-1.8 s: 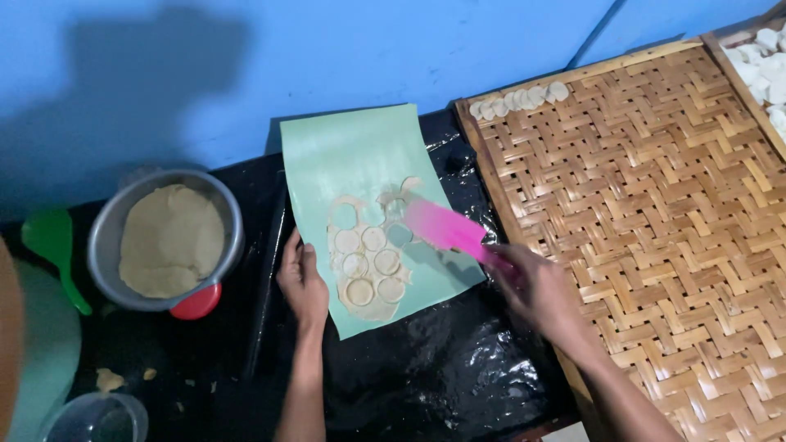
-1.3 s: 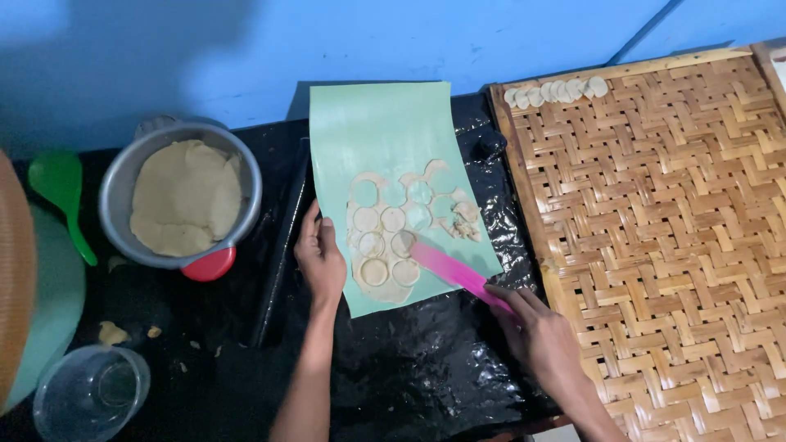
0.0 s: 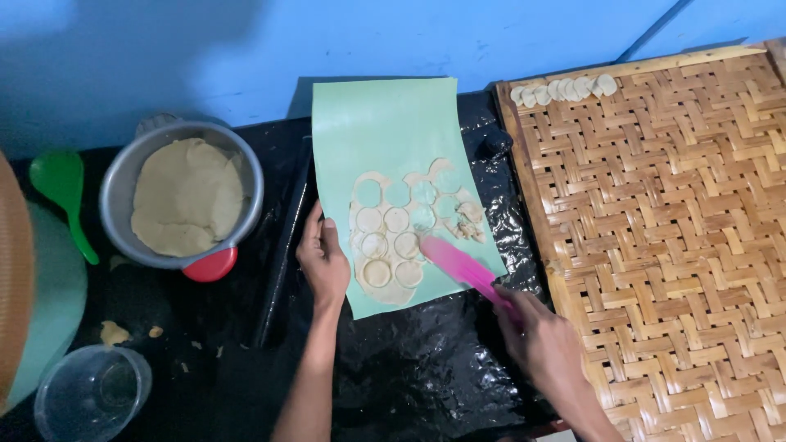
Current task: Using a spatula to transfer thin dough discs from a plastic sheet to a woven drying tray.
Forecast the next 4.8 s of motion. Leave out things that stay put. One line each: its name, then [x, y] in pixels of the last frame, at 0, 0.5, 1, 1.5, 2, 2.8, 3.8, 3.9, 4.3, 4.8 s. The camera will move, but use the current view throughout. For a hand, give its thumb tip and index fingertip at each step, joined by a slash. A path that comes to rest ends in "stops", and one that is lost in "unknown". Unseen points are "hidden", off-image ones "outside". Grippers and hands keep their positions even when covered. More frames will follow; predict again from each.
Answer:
pink spatula: [464, 266] [463, 238] [468, 252] [460, 247] [456, 250] [454, 256] [585, 154] [606, 139] [648, 94] [651, 111]
thin dough disc: [407, 244] [407, 244] [407, 244] [407, 244] [407, 244] [410, 246] [553, 122] [577, 104] [620, 71] [617, 87]
right hand: [500, 309]/[499, 290] [497, 280]/[497, 262] [503, 293]/[508, 279] [494, 281]/[498, 267] [491, 282]/[493, 268] [494, 292]/[491, 284] [603, 202]/[594, 200] [617, 184]/[609, 185] [649, 128]/[646, 138] [652, 143]/[650, 151]

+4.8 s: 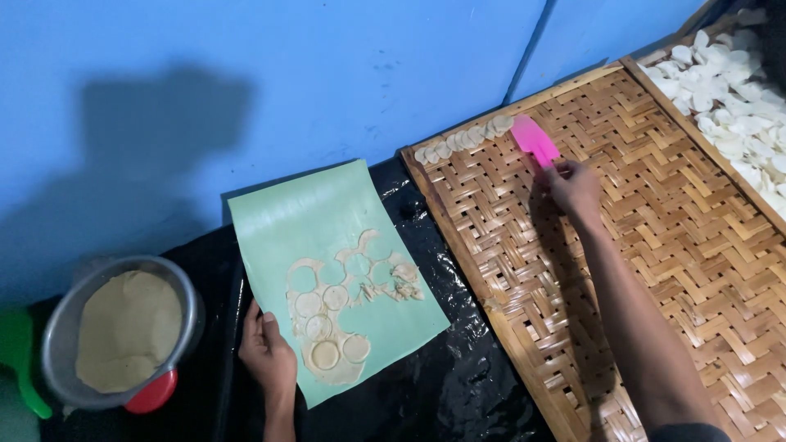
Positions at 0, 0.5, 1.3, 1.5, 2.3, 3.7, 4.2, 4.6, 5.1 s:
pink spatula: [536, 141] [539, 146] [396, 326] [401, 332] [404, 338] [541, 139] [542, 143] [551, 142] [386, 303]
light green plastic sheet: [333, 277] [334, 270] [345, 265] stops
thin dough disc: [356, 347] [356, 347] [356, 347] [356, 347] [361, 341] [523, 115] [511, 123] stops
left hand: [269, 316]/[258, 297] [268, 308]/[258, 291] [273, 300]/[275, 287] [270, 304]/[272, 288] [272, 301]/[273, 288] [273, 299]/[275, 285] [273, 299]/[276, 286] [275, 300]/[277, 285] [280, 303]/[271, 280]
right hand: [546, 168]/[549, 174] [553, 182]/[564, 176] [439, 360]/[438, 340] [441, 363]/[443, 344] [446, 365]/[442, 354] [550, 169]/[548, 175] [550, 170]/[557, 171] [567, 175]/[571, 165] [436, 341]/[427, 318]

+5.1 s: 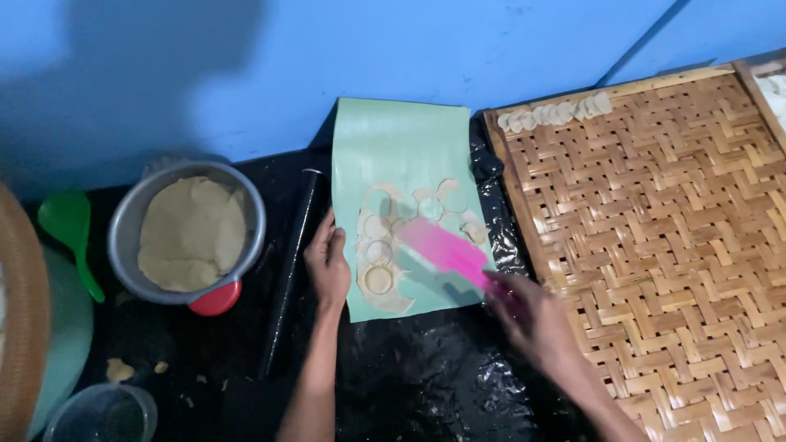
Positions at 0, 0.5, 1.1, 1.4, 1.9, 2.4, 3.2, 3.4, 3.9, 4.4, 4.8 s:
pink spatula: [450, 252] [434, 292] [436, 286] [431, 287] [435, 280] [431, 290] [428, 285] [429, 282] [429, 290] [430, 306] [429, 303]
right hand: [495, 298]/[488, 274] [483, 334]/[469, 302] [487, 335]/[471, 295] [477, 328]/[468, 299] [482, 321]/[470, 293] [480, 328]/[470, 301] [475, 322]/[464, 294] [475, 320]/[464, 292] [477, 325]/[466, 300] [486, 337]/[457, 303] [493, 336]/[462, 299]

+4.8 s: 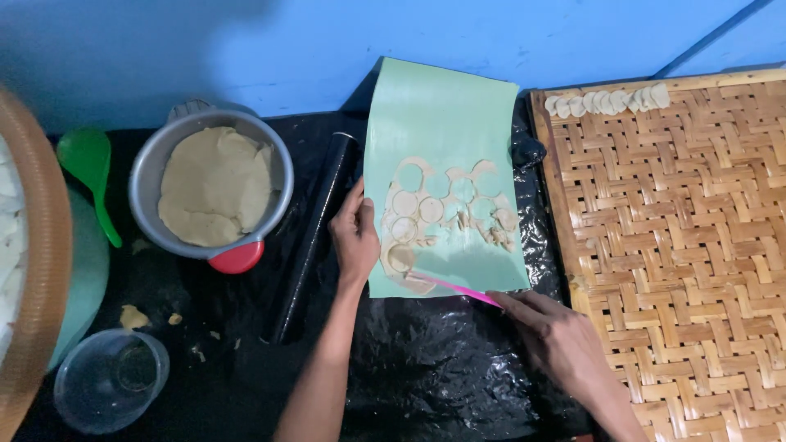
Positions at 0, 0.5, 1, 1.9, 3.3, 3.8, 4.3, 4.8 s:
pink spatula: [454, 287] [438, 295] [457, 263] [462, 262] [451, 266] stops
right hand: [517, 329]/[491, 287] [511, 331]/[469, 290] [506, 307]/[493, 275] [504, 304]/[499, 279] [492, 302]/[491, 284] [491, 299]/[490, 279] [482, 303]/[479, 288] [487, 307]/[477, 292]

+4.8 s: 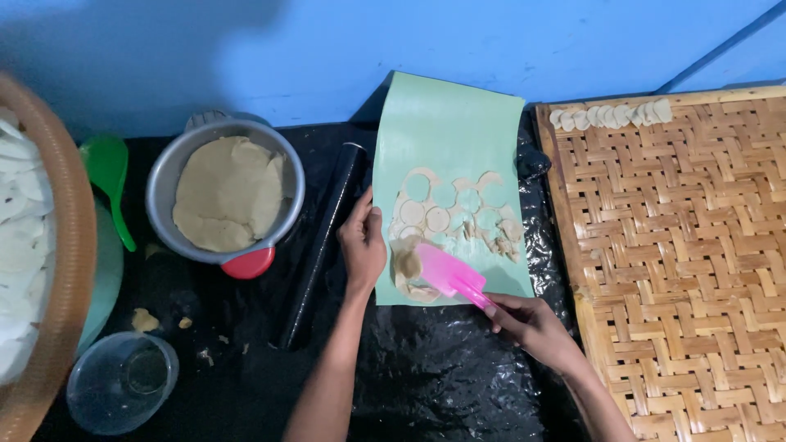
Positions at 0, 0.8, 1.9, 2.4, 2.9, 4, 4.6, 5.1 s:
pink spatula: [453, 275] [457, 265] [455, 265] [447, 266] [444, 270] [444, 295] [478, 287] [465, 283]
right hand: [489, 314]/[480, 299] [494, 310]/[491, 276] [492, 307]/[490, 274] [482, 312]/[477, 274] [483, 329]/[481, 289] [485, 357]/[478, 311] [515, 335]/[513, 307] [502, 322]/[503, 304]

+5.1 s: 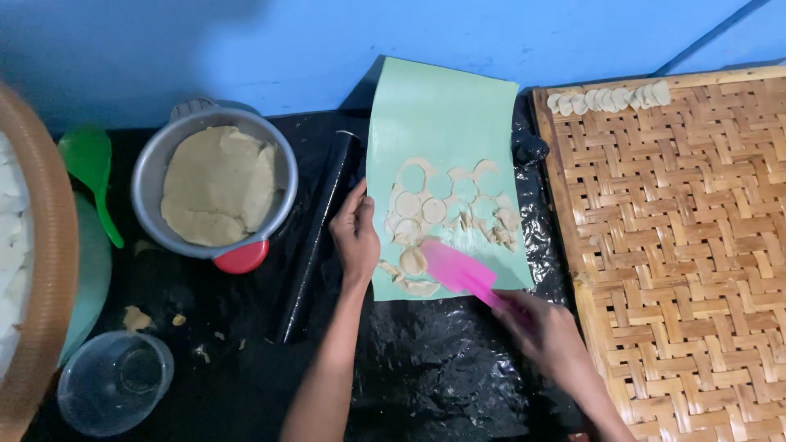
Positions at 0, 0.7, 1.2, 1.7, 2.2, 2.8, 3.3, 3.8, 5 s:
pink spatula: [463, 273] [590, 200] [716, 121] [728, 120] [557, 221] [479, 256] [483, 247] [472, 251] [466, 272]
light green plastic sheet: [445, 182] [439, 189] [438, 191] [441, 193] [428, 205] [422, 215] stops
thin dough disc: [414, 260] [549, 166] [681, 87] [661, 90] stops
left hand: [367, 199]/[368, 175] [366, 198]/[366, 177] [366, 201]/[367, 179] [367, 201]/[367, 178] [352, 226]/[354, 207] [355, 237]/[359, 237] [352, 238]/[356, 234] stops
right hand: [500, 312]/[501, 294] [610, 256]/[606, 241] [711, 159]/[717, 159] [731, 157]/[742, 145] [578, 280]/[586, 257] [514, 306]/[513, 280] [514, 293]/[513, 272] [509, 295]/[506, 275] [515, 314]/[508, 289]

